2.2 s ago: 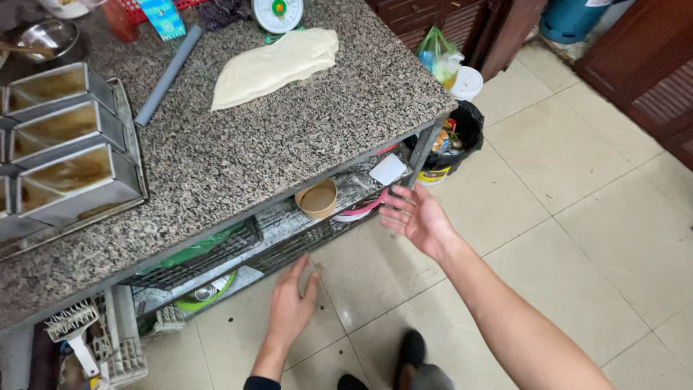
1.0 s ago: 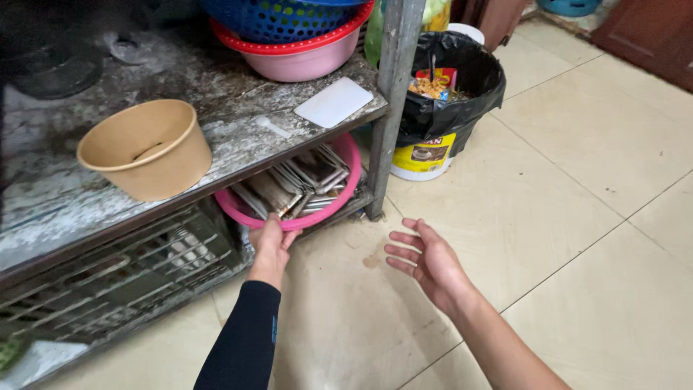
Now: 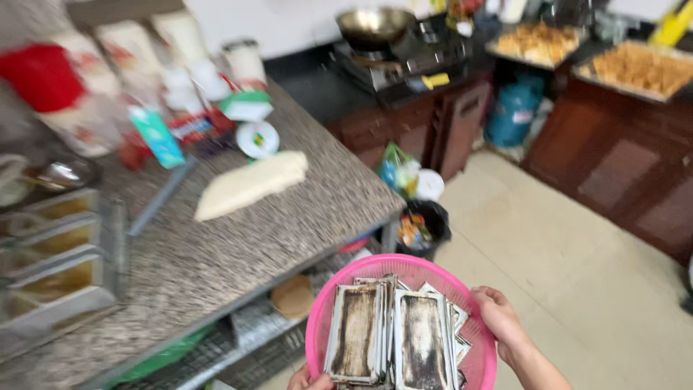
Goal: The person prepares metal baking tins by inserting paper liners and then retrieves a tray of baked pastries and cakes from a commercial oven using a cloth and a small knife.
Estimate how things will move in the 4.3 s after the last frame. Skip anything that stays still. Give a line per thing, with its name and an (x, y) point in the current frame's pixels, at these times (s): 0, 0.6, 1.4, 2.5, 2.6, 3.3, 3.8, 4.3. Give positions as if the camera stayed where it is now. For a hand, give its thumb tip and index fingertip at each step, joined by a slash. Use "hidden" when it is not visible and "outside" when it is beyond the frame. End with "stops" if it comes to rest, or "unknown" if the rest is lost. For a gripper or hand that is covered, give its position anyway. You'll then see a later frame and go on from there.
pink plastic basket: (401, 334) (259, 274) (253, 244) stops
stained metal tin lid: (355, 330) (355, 330) (207, 246) outside outside outside outside outside
left hand: (329, 376)/(332, 352) (166, 317)/(171, 309) (179, 272)/(184, 258) outside outside outside outside (130, 256)/(134, 252)
right hand: (474, 289)/(476, 289) (308, 213)/(311, 217) (233, 158)/(247, 154) outside outside outside outside (214, 200)/(217, 205)

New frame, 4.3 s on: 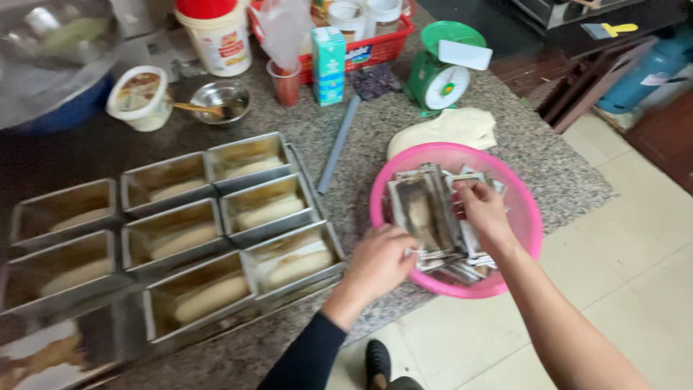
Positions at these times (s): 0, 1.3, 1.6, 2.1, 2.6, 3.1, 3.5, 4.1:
stained metal tin lid: (420, 214) outside outside (105, 277) (93, 275) (64, 270) stops
stained metal tin lid: hidden hidden hidden hidden hidden (385, 183) (426, 192) (301, 135)
left hand: (415, 257)/(414, 250) outside outside (63, 286)/(37, 273) (56, 282)/outside (265, 197)/(268, 189) (437, 245)/(439, 238) (286, 146)/(266, 140)
right hand: (460, 185)/(454, 189) (103, 245)/(107, 217) (109, 230)/(136, 227) (125, 235)/(166, 241) (102, 244)/(126, 233) (313, 155)/(310, 152) (481, 165)/(469, 167) (375, 111)/(366, 113)

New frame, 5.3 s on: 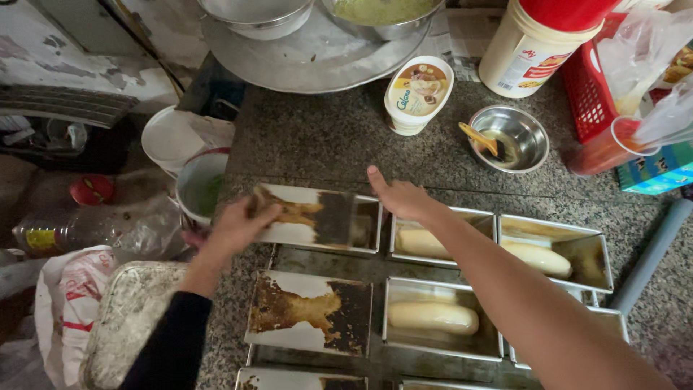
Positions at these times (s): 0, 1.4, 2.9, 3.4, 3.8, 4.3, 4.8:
stained metal tin lid: (304, 216) (331, 227) stops
dark stained metal tin lid: hidden outside (319, 229) (366, 211) (439, 229) stops
left hand: (278, 209)/(261, 203) outside (296, 220)/(255, 202) (348, 195)/(325, 189) (422, 220)/(383, 229) (415, 254)/(412, 232) (383, 238)/(372, 216)
right hand: (372, 167)/(380, 202) outside (431, 267)/(437, 194) (448, 266)/(443, 194) (464, 218)/(468, 209) (457, 214)/(464, 211) (495, 208)/(504, 186)

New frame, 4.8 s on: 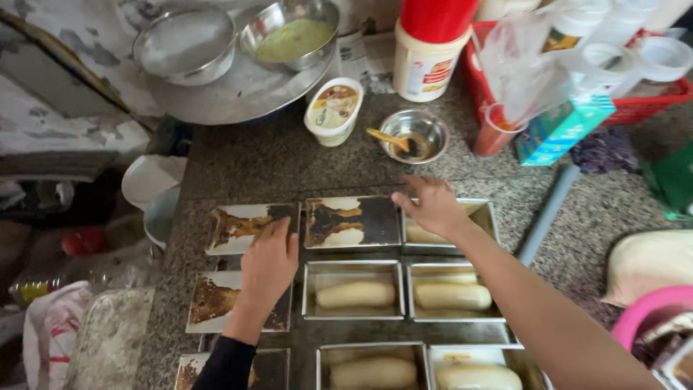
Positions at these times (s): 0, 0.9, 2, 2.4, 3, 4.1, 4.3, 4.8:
pale stained metal tin lid: hidden outside (356, 228) (372, 218) (459, 216) stops
stained metal tin lid: hidden hidden hidden hidden hidden outside outside (686, 372)
left hand: (295, 234)/(287, 217) outside (343, 223)/(317, 219) (355, 207)/(341, 202) (449, 213)/(413, 218) outside outside (678, 382)/(661, 363)
right hand: (394, 196)/(405, 178) outside (463, 222)/(467, 224) (490, 222)/(484, 216) (486, 212)/(480, 220) outside outside outside

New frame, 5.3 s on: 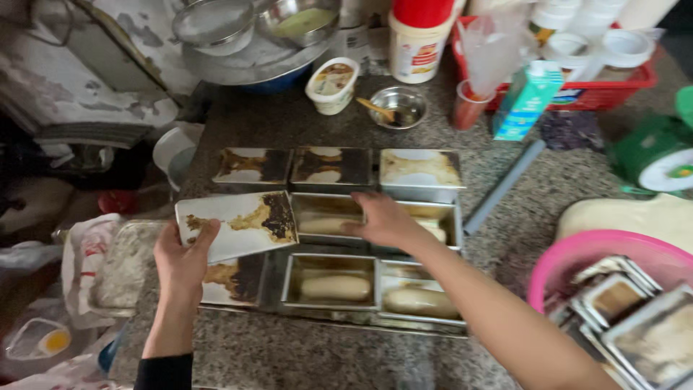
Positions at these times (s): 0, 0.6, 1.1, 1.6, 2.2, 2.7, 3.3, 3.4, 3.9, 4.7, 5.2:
stained metal tin lid: (237, 224) (254, 212) (325, 217) stops
stained metal tin lid: hidden hidden hidden hidden hidden outside outside outside (452, 220) (367, 211) (424, 221)
left hand: (212, 224)/(199, 222) (232, 201)/(225, 197) (307, 209)/(275, 204) (310, 252)/(314, 225) (310, 244)/(317, 222) (469, 271)/(476, 256) (643, 376)/(658, 376) (671, 381)/(689, 374) (440, 225)/(416, 213) (355, 195)/(321, 187) (413, 220)/(382, 217)
right hand: (344, 226)/(353, 201) (339, 245)/(338, 192) (367, 196)/(381, 213) (353, 211)/(371, 211) (354, 206)/(374, 200) (541, 227)/(538, 216) outside outside (535, 221)/(523, 215) (466, 225)/(462, 218) (453, 219)/(452, 223)

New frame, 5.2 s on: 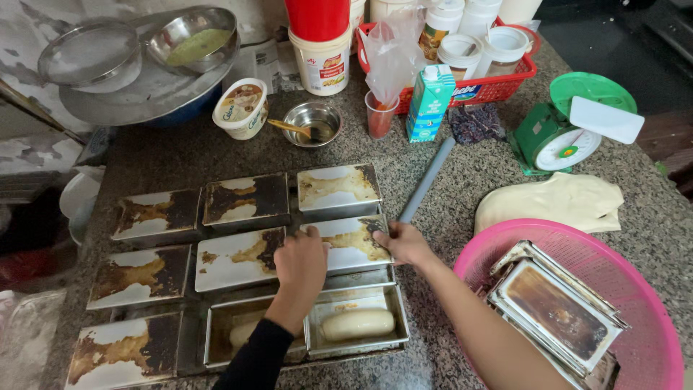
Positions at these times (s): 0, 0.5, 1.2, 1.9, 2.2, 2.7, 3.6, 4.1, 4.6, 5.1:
stained metal tin lid: (552, 314) (552, 314) (550, 307) (240, 345) (111, 375) (154, 345) (246, 337) (239, 341) (247, 340) (247, 340)
left hand: (333, 245)/(303, 247) (352, 264)/(348, 248) (516, 310)/(517, 288) (217, 366)/(209, 331) (79, 384)/(66, 377) (117, 351)/(111, 334) (235, 371)/(227, 344) (222, 378)/(229, 344) (251, 371)/(240, 345) (484, 359)/(482, 337)
right hand: (375, 234)/(377, 236) (407, 229)/(415, 220) (561, 317)/(565, 312) (299, 317)/(290, 299) (256, 375)/(248, 296) (269, 369)/(259, 294) (282, 312)/(298, 291) (279, 312)/(297, 296) (296, 310)/(306, 279) (535, 336)/(544, 332)

